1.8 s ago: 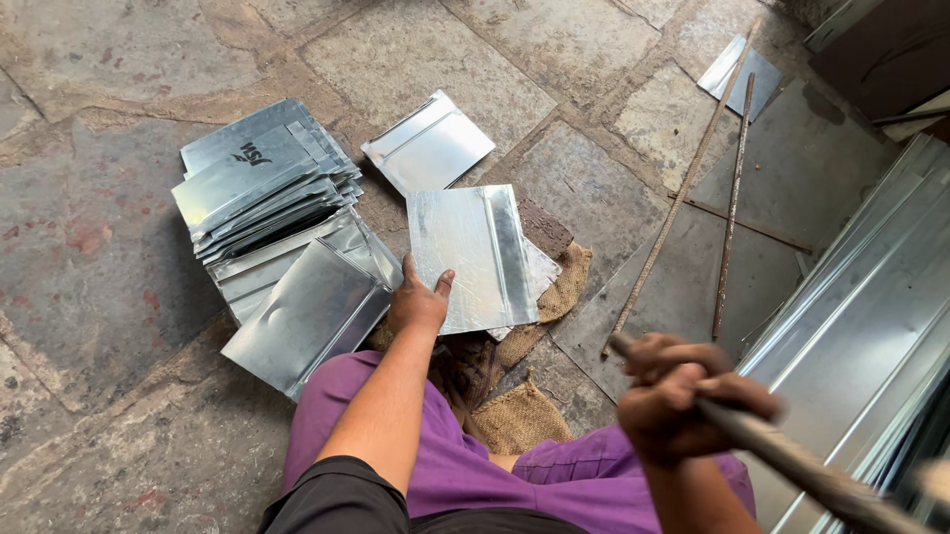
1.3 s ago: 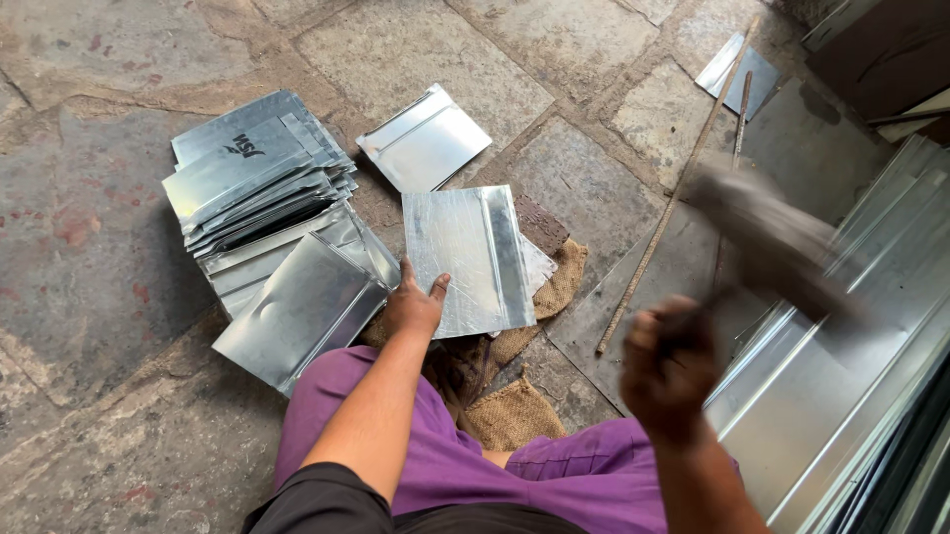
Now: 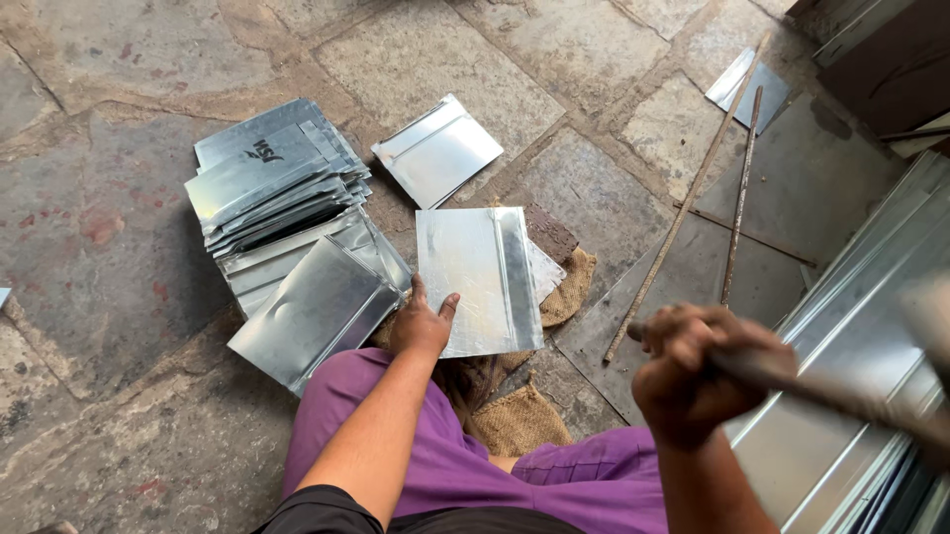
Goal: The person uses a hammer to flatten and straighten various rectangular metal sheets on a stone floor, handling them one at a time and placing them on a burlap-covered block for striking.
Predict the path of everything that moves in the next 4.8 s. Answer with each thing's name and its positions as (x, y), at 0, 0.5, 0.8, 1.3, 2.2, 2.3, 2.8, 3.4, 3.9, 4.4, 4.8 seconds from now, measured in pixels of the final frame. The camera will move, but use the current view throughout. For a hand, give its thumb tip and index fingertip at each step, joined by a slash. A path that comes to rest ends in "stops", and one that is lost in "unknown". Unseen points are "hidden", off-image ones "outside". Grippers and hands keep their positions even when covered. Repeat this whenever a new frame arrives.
ball-peen hammer: (846, 398) (646, 243) (661, 353) (843, 381) (531, 301) (549, 270) (530, 294) (571, 277) (654, 269) (612, 206) (541, 243)
rectangular ridged metal sheet: (478, 280) (476, 282) (478, 283) (478, 293) (477, 293) (477, 293) (478, 296) stops
left hand: (457, 297)/(412, 275) (456, 299)/(412, 274) (456, 301)/(411, 278) (455, 310)/(411, 282) (469, 332)/(408, 284) (469, 331)/(408, 282) (471, 334)/(411, 285) stops
right hand: (671, 334)/(686, 339) (614, 303)/(616, 301) (588, 345)/(598, 342) (660, 318)/(673, 318) (548, 343)/(551, 327) (559, 329)/(561, 320) (554, 325)/(556, 322) (562, 314)/(567, 305) (585, 280)/(591, 275) (580, 275)/(589, 268) (550, 299)/(557, 286)

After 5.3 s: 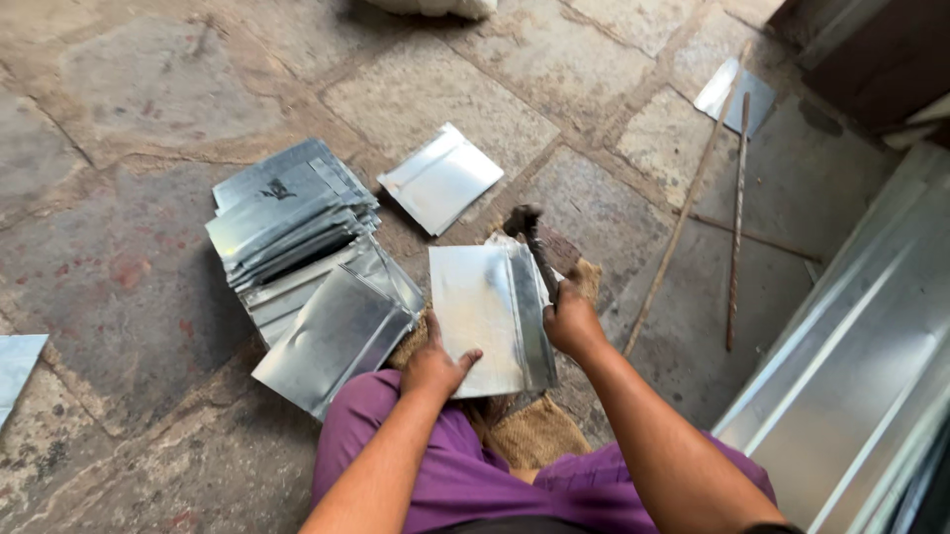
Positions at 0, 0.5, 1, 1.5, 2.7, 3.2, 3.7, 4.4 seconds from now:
ball-peen hammer: (540, 258) (619, 198) (561, 237) (587, 295) (570, 342) (590, 317) (619, 306) (576, 301)
rectangular ridged metal sheet: (491, 319) (488, 317) (488, 319) (483, 317) (474, 290) (476, 298) (478, 308) (477, 319)
left hand: (480, 354)/(423, 310) (477, 355)/(423, 311) (475, 354)/(422, 312) (459, 341)/(427, 322) (443, 305)/(422, 313) (442, 312)/(422, 316) (445, 322)/(429, 326) (444, 335)/(421, 336)
right hand: (550, 308)/(560, 293) (593, 270)/(599, 262) (561, 295)/(567, 284) (581, 338)/(582, 343) (586, 365)/(592, 367) (593, 352)/(598, 349) (606, 335)/(602, 331) (580, 341)/(584, 339)

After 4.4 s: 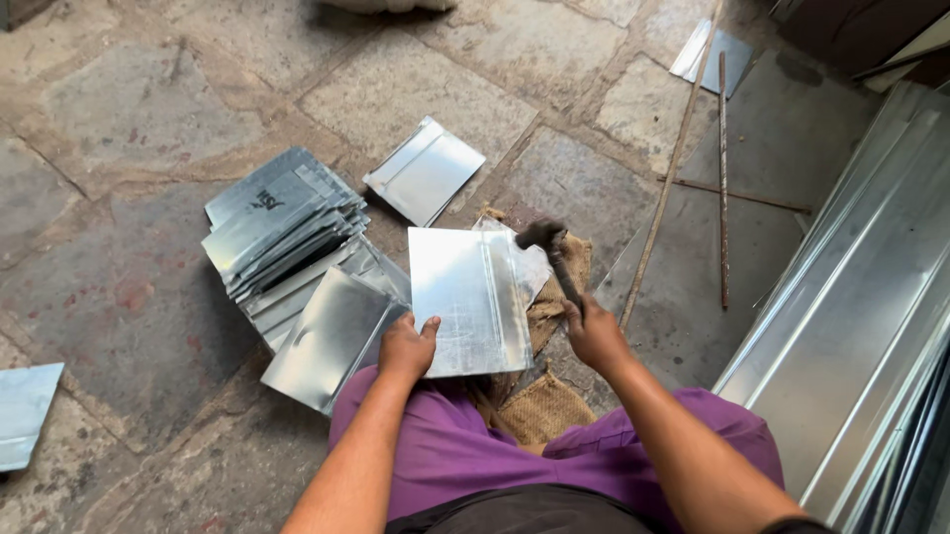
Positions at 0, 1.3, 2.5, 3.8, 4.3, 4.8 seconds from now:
ball-peen hammer: (561, 271) (630, 335) (706, 319) (678, 328) (683, 252) (588, 239)
rectangular ridged metal sheet: (468, 300) (475, 282) (460, 250) (468, 259) (475, 266) (471, 273)
left hand: (437, 318)/(416, 322) (440, 278)/(409, 293) (446, 246)/(409, 262) (449, 256)/(414, 273) (454, 263)/(416, 276) (452, 267)/(415, 278)
right hand: (568, 309)/(573, 307) (621, 363)/(619, 372) (601, 329)/(607, 331) (612, 330)/(600, 309) (648, 294)/(624, 280) (590, 283)/(581, 292)

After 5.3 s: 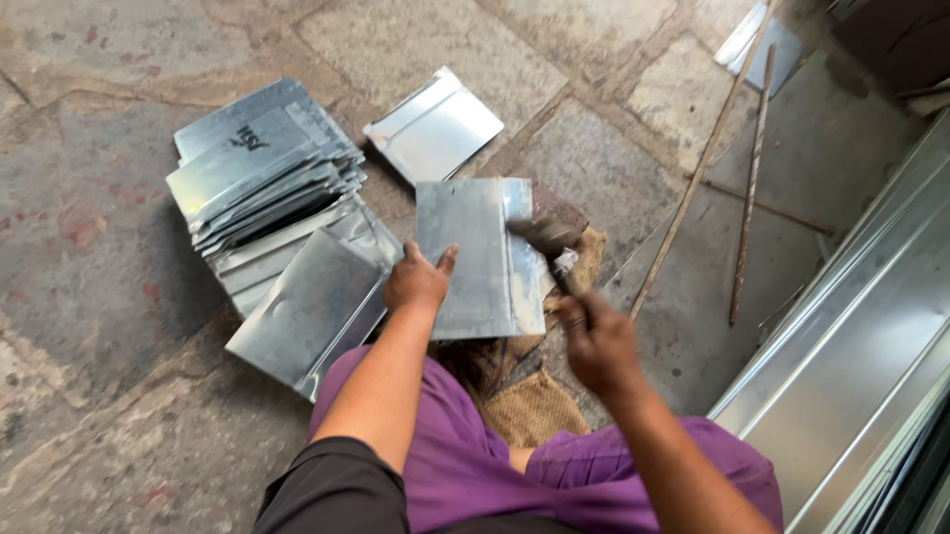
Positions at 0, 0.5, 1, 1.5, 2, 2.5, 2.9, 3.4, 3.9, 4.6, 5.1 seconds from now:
ball-peen hammer: (561, 274) (543, 287) (566, 293) (657, 337) (747, 299) (659, 235) (557, 272) (546, 281) (557, 281) (555, 251) (557, 265)
rectangular ridged metal sheet: (479, 258) (480, 260) (481, 267) (482, 277) (481, 283) (481, 286) (479, 295) stops
left hand: (456, 252)/(412, 257) (457, 255)/(411, 256) (460, 261)/(415, 260) (461, 269)/(415, 266) (458, 274)/(409, 262) (462, 280)/(414, 261) stops
right hand: (563, 309)/(563, 316) (558, 303)/(561, 322) (556, 307)/(553, 310) (612, 315)/(602, 303) (683, 329)/(656, 303) (641, 283)/(629, 293) (567, 299)/(568, 316) (565, 290)/(569, 304) (563, 299)/(567, 310) (558, 284)/(565, 292) (550, 287)/(561, 294)

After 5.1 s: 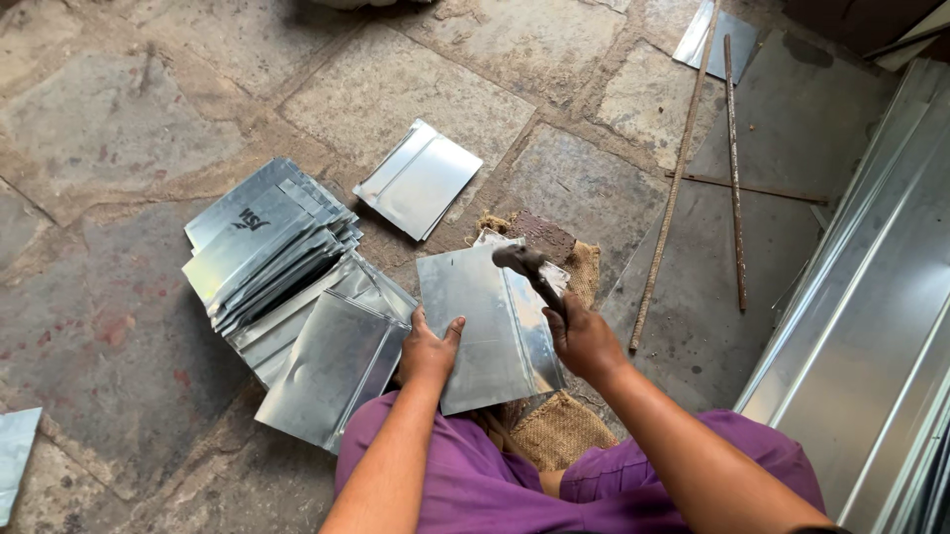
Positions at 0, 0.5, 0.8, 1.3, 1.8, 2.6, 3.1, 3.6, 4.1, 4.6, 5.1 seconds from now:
ball-peen hammer: (542, 288) (557, 275) (602, 318) (820, 279) (564, 271) (545, 305) (555, 268) stops
rectangular ridged metal sheet: (487, 326) (480, 330) (487, 328) (492, 319) (488, 331) (348, 339) outside outside stops
left hand: (463, 321)/(422, 307) (451, 319)/(423, 315) (433, 315)/(445, 321) (454, 329)/(448, 348) (448, 342)/(448, 351) (305, 376)/(321, 376) outside (245, 389)/(262, 389) (330, 386)/(336, 394) (320, 384)/(322, 399) (269, 346)/(274, 361)
right hand: (547, 308)/(560, 312) (553, 294)/(563, 309) (586, 314)/(587, 325) (704, 308)/(716, 267) (566, 307)/(571, 284) (549, 334)/(562, 289) unknown

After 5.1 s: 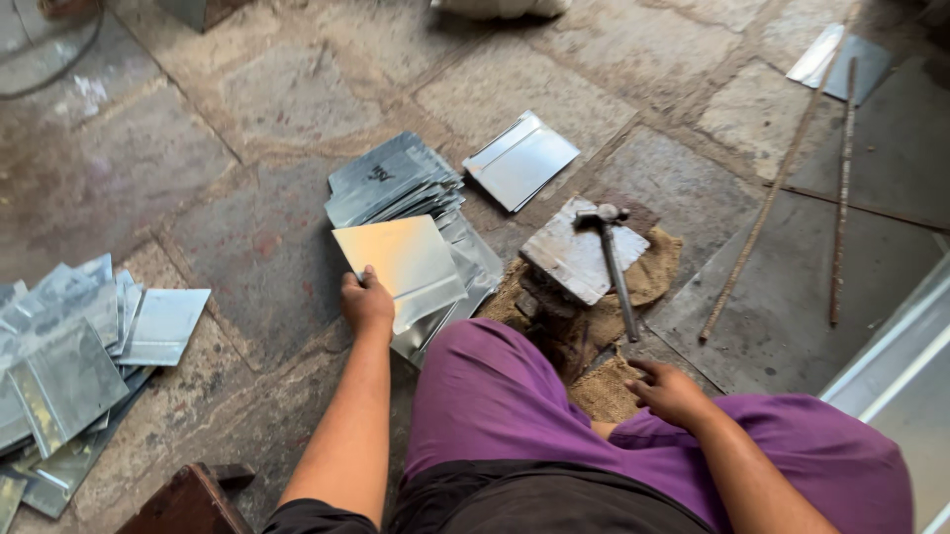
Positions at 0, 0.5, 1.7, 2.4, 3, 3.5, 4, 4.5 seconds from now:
ball-peen hammer: (613, 261) (613, 261) (613, 261) (630, 259) (654, 247) (627, 299) (705, 297) (924, 348)
rectangular ridged metal sheet: (401, 270) (504, 244) (636, 305) (552, 258) (535, 218) (539, 213) (542, 212) (542, 221)
left hand: (367, 266)/(368, 282) (425, 230)/(427, 229) (553, 371)/(546, 393) (505, 288)/(491, 277) (518, 248)/(492, 239) (524, 250)/(490, 232) (523, 247)/(491, 231) (521, 255)/(483, 238)
right hand: (626, 382)/(629, 359) (619, 378)/(619, 350) (631, 359)/(619, 346) (637, 297)/(666, 288) (658, 318)/(663, 309) (646, 352)/(652, 339) (675, 330)/(675, 328) (763, 313)/(771, 311)

